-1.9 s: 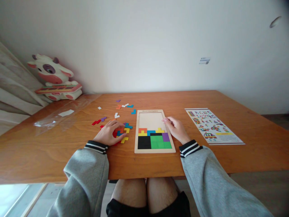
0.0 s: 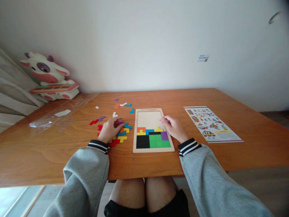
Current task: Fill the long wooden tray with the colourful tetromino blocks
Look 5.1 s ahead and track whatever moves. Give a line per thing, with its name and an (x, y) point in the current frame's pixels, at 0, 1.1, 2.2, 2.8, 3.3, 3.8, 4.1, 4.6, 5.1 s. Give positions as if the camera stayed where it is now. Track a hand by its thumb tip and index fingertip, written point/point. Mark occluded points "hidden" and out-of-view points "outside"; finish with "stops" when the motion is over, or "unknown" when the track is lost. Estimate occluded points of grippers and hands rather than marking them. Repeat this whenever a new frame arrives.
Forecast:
small purple block: (119, 124) (154, 129) (163, 118) (161, 120) (160, 121) (160, 121) (161, 120) (160, 120) (163, 117)
orange U-shaped block: hidden (111, 122) (111, 122) (111, 122) (111, 122) (111, 122) (111, 121) (112, 121) (151, 120)
left hand: (125, 124)/(123, 120) (153, 131)/(156, 126) (150, 132)/(153, 129) (150, 132)/(153, 130) (150, 132)/(153, 130) (142, 126)/(144, 124) (122, 120)/(119, 116) (114, 122)/(109, 118) (150, 121)/(150, 120)
right hand: (162, 119)/(159, 122) (156, 124)/(154, 124) (163, 117)/(164, 117) (162, 118)/(162, 119) (161, 119)/(161, 120) (161, 119)/(161, 120) (162, 119)/(162, 119) (162, 118)/(162, 119) (164, 116)/(164, 117)

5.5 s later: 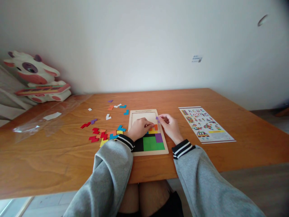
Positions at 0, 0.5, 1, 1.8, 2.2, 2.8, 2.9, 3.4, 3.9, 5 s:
small purple block: (157, 119) (157, 119) (157, 119) (157, 120) (157, 120) (157, 120) (157, 120) (159, 129) (158, 131) hidden
orange U-shaped block: (154, 127) (153, 128) (153, 128) (151, 129) (151, 128) (152, 126) (151, 123) (145, 115) (145, 119) (149, 122)
left hand: (153, 125)/(153, 127) (152, 127)/(153, 126) (151, 128)/(153, 127) (153, 131)/(151, 127) (153, 131)/(151, 127) (152, 127)/(153, 125) (152, 124)/(151, 123) (146, 117)/(145, 119) (145, 120)/(145, 121) (149, 124)/(146, 119)
right hand: (159, 117)/(159, 117) (159, 117)/(159, 118) (158, 118)/(158, 118) (158, 118)/(158, 118) (158, 118)/(158, 119) (157, 118)/(158, 119) (157, 119)/(158, 119) (157, 126)/(157, 126) (155, 128)/(156, 130) (153, 126)/(152, 126)

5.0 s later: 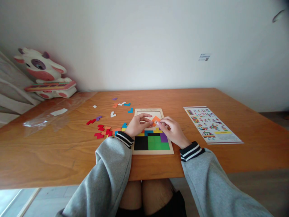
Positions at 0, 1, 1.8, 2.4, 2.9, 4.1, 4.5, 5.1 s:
orange U-shaped block: (156, 120) (156, 113) (164, 111) (168, 113) (167, 113) (165, 112) stops
yellow T-shaped block: (124, 130) (124, 130) (124, 130) (124, 130) (125, 124) (149, 126) (151, 127) (152, 129)
left hand: (155, 123)/(151, 118) (147, 113)/(145, 112) (139, 112)/(138, 111) (128, 132)/(126, 128) (125, 127)/(126, 123) (145, 127)/(151, 124) (149, 127)/(151, 126) (151, 129)/(152, 128)
right hand: (158, 124)/(157, 125) (154, 114)/(154, 113) (162, 114)/(164, 111) (166, 115)/(167, 113) (165, 115)/(166, 114) (164, 115)/(164, 113) stops

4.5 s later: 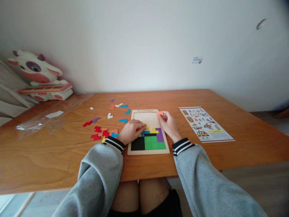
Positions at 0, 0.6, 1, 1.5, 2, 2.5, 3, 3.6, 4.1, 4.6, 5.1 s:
orange U-shaped block: (161, 113) (161, 113) (160, 113) (162, 113) (163, 113) (163, 114) (144, 123) (145, 124) stops
left hand: (146, 128)/(147, 127) (147, 130)/(149, 129) (148, 131)/(150, 129) (147, 132)/(149, 128) (144, 133)/(150, 130) (141, 133)/(147, 131) (143, 123)/(144, 120) (142, 123)/(143, 122) (143, 125)/(143, 125) (139, 118)/(140, 120) (117, 122)/(116, 122)
right hand: (159, 116)/(160, 114) (159, 116)/(160, 114) (159, 116)/(159, 114) (160, 116)/(161, 110) (160, 115)/(162, 111) (160, 115)/(162, 111) (146, 120)/(146, 121) (147, 122)/(144, 123) (148, 124)/(145, 125) (151, 122)/(147, 122) (159, 116)/(160, 115)

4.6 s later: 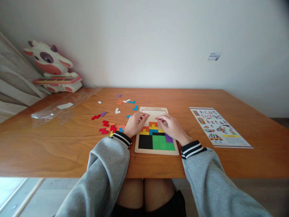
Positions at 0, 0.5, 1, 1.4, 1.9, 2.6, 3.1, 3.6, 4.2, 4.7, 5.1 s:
orange U-shaped block: (153, 124) (153, 124) (152, 124) (151, 121) (148, 119) (144, 122) stops
yellow T-shaped block: (154, 128) (154, 128) (152, 127) (150, 125) (148, 123) (144, 126) stops
yellow T-shaped block: (112, 134) (112, 134) (112, 134) (112, 134) (112, 134) (112, 134) (112, 134) (112, 134) (113, 135) (115, 130) (121, 122)
left hand: (148, 115)/(148, 117) (125, 117)/(124, 118) (140, 135)/(144, 133) (142, 139)/(145, 136) (142, 138)/(145, 137) (141, 139)/(145, 138) (137, 135)/(140, 133) (114, 138)/(114, 130) (110, 137)/(114, 131) (112, 133)/(115, 130) (117, 121)/(119, 121)
right hand: (159, 120)/(156, 120) (169, 114)/(169, 113) (156, 130)/(152, 132) (154, 127)/(150, 131) (153, 123)/(146, 120) (149, 124)/(142, 119) (158, 116)/(152, 115) (165, 113)/(162, 114) (166, 114)/(163, 114) (166, 114)/(163, 115) (164, 114)/(160, 115)

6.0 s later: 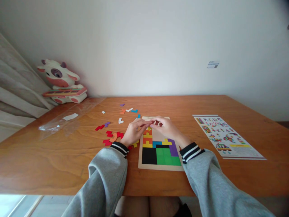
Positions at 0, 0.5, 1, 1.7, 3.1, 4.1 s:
yellow T-shaped block: (153, 122) (156, 121) (147, 125) (147, 128) stops
orange U-shaped block: (114, 137) (114, 137) (114, 137) (114, 137) (111, 137) (150, 122)
left hand: (148, 126)/(152, 123) (146, 129)/(148, 125) (144, 127)/(145, 127) (144, 128)/(146, 128) (115, 141)/(114, 132) (148, 122)/(144, 120)
right hand: (150, 125)/(148, 124) (154, 122)/(155, 120) (149, 125)/(149, 123) (149, 128)/(147, 127) (163, 121)/(160, 122) (157, 125)/(155, 123)

